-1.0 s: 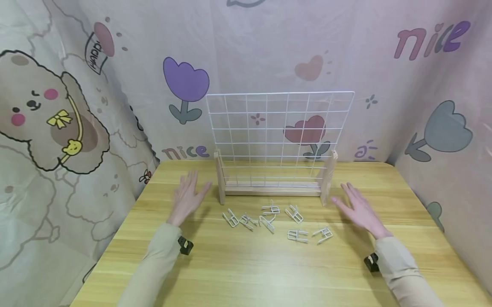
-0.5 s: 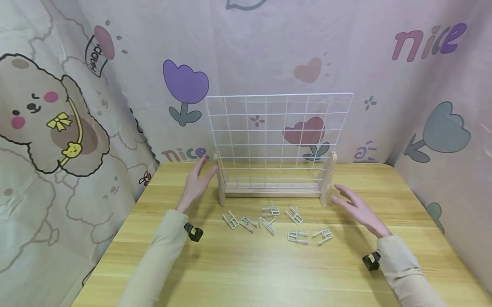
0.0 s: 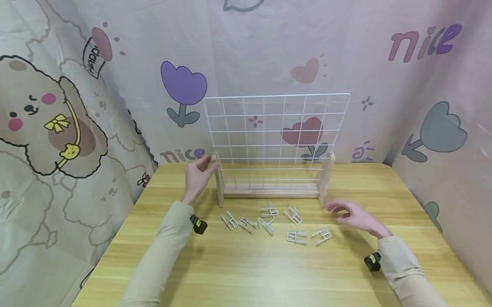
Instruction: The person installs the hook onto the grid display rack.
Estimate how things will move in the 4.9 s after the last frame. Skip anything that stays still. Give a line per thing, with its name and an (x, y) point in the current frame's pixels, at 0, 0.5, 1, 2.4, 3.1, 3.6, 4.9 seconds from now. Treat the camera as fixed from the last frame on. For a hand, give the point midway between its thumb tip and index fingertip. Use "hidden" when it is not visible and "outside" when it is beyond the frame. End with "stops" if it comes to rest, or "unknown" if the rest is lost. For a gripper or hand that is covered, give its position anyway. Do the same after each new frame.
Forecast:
white metal hook: (322, 235) (322, 235) (323, 235) (321, 237) (322, 227) (321, 214) (328, 176)
right hand: (327, 217) (326, 234) (324, 239) (322, 240) (323, 236) (321, 221) (326, 183)

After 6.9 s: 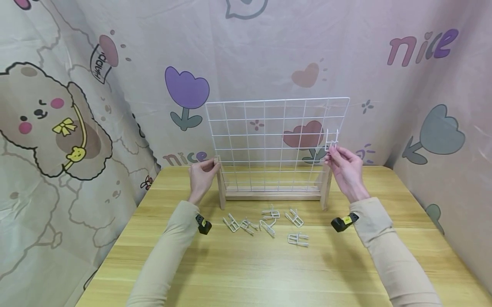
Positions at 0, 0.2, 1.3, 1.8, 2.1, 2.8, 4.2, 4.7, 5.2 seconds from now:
right hand: (329, 147) (329, 146) (326, 148) (325, 151) (325, 153) (323, 158) (309, 199) (306, 212) (302, 219)

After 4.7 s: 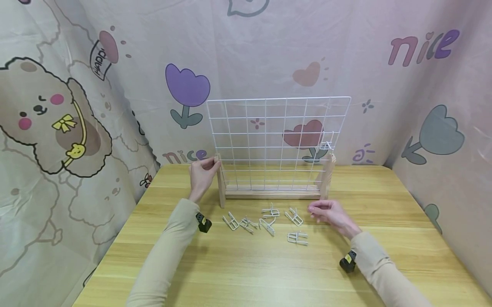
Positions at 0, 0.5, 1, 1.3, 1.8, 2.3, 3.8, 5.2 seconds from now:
white metal hook: (294, 217) (294, 217) (294, 217) (295, 217) (294, 217) (294, 217) (294, 216) (306, 172)
right hand: (305, 211) (301, 218) (297, 221) (296, 222) (295, 224) (295, 224) (295, 225) (302, 180)

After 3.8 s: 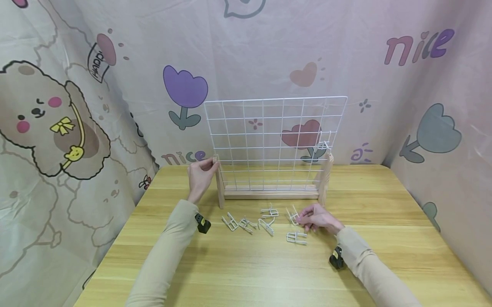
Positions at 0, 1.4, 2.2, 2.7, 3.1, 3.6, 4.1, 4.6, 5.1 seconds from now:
white metal hook: (293, 216) (304, 171) (305, 156) (306, 154) (306, 153) (305, 156) stops
right hand: (294, 225) (300, 180) (302, 165) (302, 162) (302, 160) (301, 163) stops

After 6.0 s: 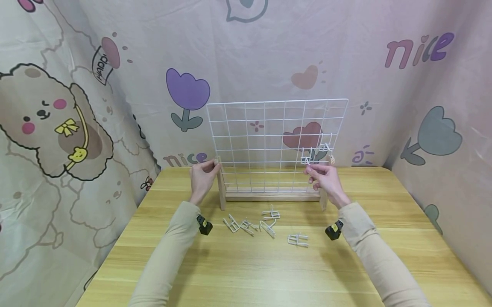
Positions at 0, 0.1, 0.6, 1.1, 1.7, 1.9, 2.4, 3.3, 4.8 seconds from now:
white metal hook: (298, 240) (298, 240) (298, 240) (298, 240) (298, 240) (297, 240) (296, 237) (303, 221) (305, 225)
right hand: (304, 168) (304, 169) (302, 183) (298, 212) (303, 237) (302, 238) (300, 239) (299, 224) (304, 232)

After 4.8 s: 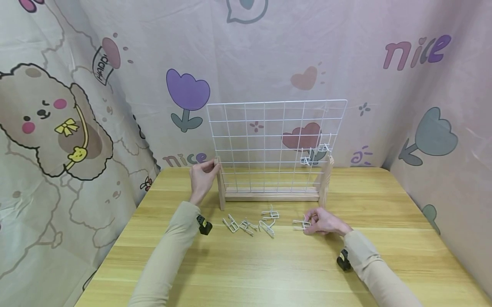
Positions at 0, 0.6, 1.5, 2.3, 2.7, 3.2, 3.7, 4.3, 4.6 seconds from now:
white metal hook: (304, 225) (302, 225) (298, 220) (298, 208) (298, 204) (296, 199) (294, 189) (292, 178) (291, 173)
right hand: (303, 232) (302, 233) (301, 227) (298, 216) (297, 212) (294, 208) (290, 197) (287, 185) (287, 180)

